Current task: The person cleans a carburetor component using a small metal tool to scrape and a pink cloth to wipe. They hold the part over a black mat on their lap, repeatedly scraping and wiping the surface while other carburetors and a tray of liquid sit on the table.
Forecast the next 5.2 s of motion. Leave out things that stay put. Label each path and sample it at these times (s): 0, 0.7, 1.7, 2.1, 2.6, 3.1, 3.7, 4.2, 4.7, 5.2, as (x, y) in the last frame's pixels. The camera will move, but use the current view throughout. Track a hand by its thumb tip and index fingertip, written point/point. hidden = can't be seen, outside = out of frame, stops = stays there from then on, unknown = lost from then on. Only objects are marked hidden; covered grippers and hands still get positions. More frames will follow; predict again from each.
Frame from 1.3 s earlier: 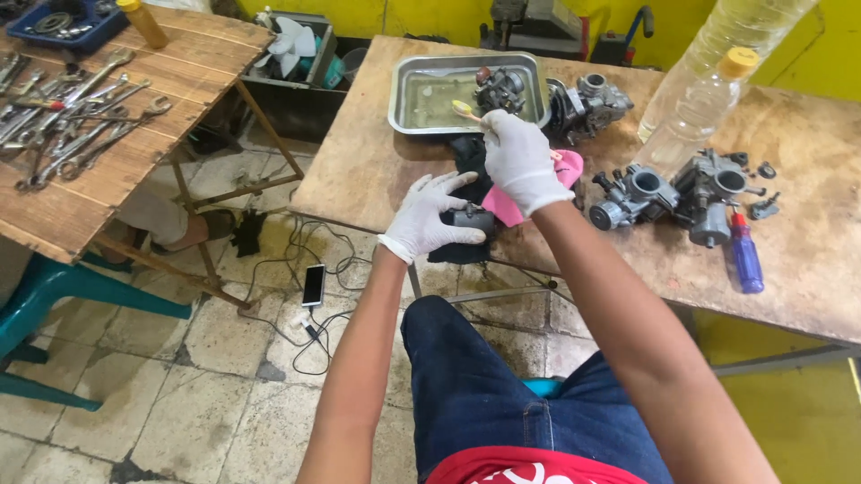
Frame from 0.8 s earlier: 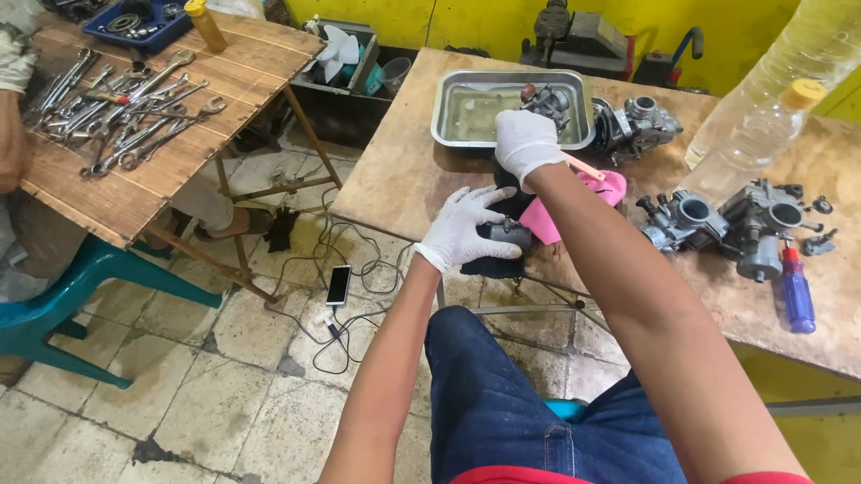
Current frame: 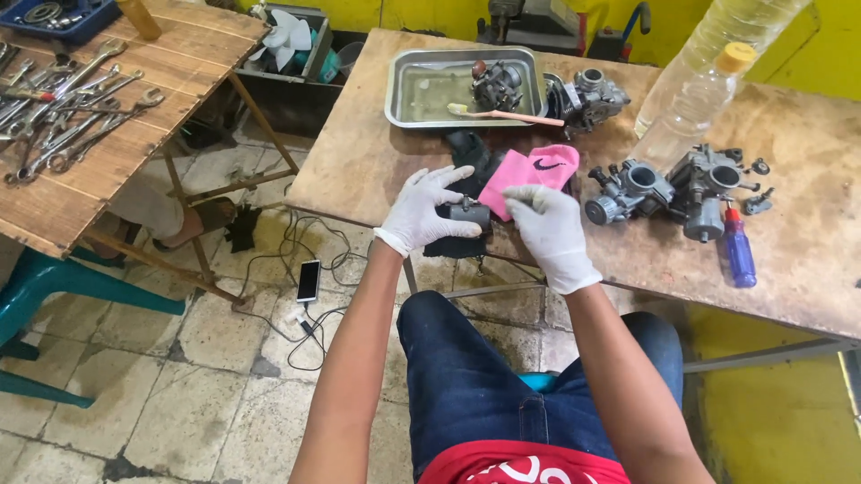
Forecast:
left hand: (483, 236)/(472, 204) (482, 236)/(472, 203) (483, 236)/(471, 205) (483, 237)/(471, 205) (484, 237)/(472, 205) (483, 239)/(472, 204) (484, 238)/(473, 205) (484, 237)/(473, 204) (482, 236)/(472, 205) (471, 227)/(468, 168)
right hand: (511, 204)/(503, 190) (513, 213)/(505, 204) (501, 208)/(491, 204) (502, 205)/(492, 204) (495, 206)/(488, 203) (498, 206)/(490, 205) (501, 207)/(491, 205) (496, 204)/(486, 204) (494, 209)/(486, 204) (497, 204)/(491, 198)

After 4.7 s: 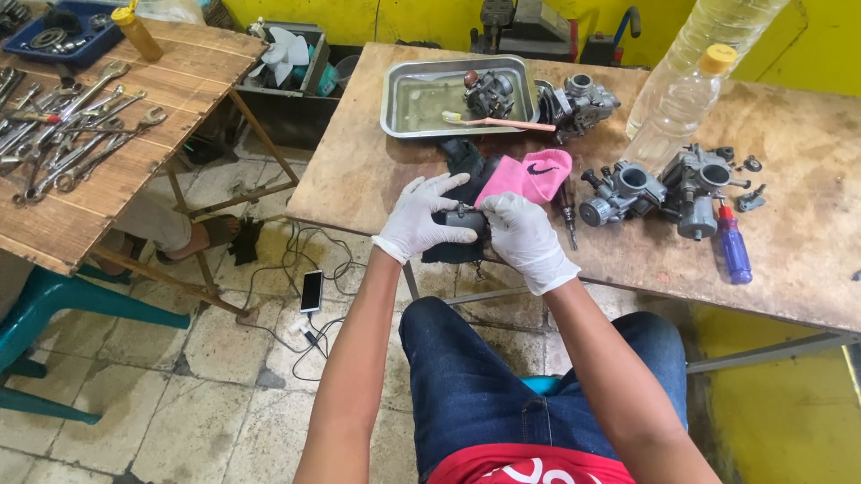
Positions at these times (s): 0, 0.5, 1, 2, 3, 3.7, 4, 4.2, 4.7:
dark gray carburetor float bowl: (463, 221) (467, 208) (465, 198) (457, 208) (459, 201) (462, 202) (459, 211) stops
left hand: (478, 240)/(468, 210) (467, 231)/(463, 174) (469, 224)/(462, 169) (472, 229)/(469, 201) (477, 238)/(469, 199) (471, 236)/(458, 196) (475, 241)/(470, 188) (472, 242)/(467, 189) (465, 237)/(464, 190)
right hand: (490, 214)/(482, 209) (493, 209)/(486, 203) (491, 206)/(487, 193) (475, 200)/(479, 205) (476, 193)/(474, 205) (486, 192)/(482, 207) (479, 198)/(478, 222) (477, 199)/(478, 221) (485, 217)/(478, 219)

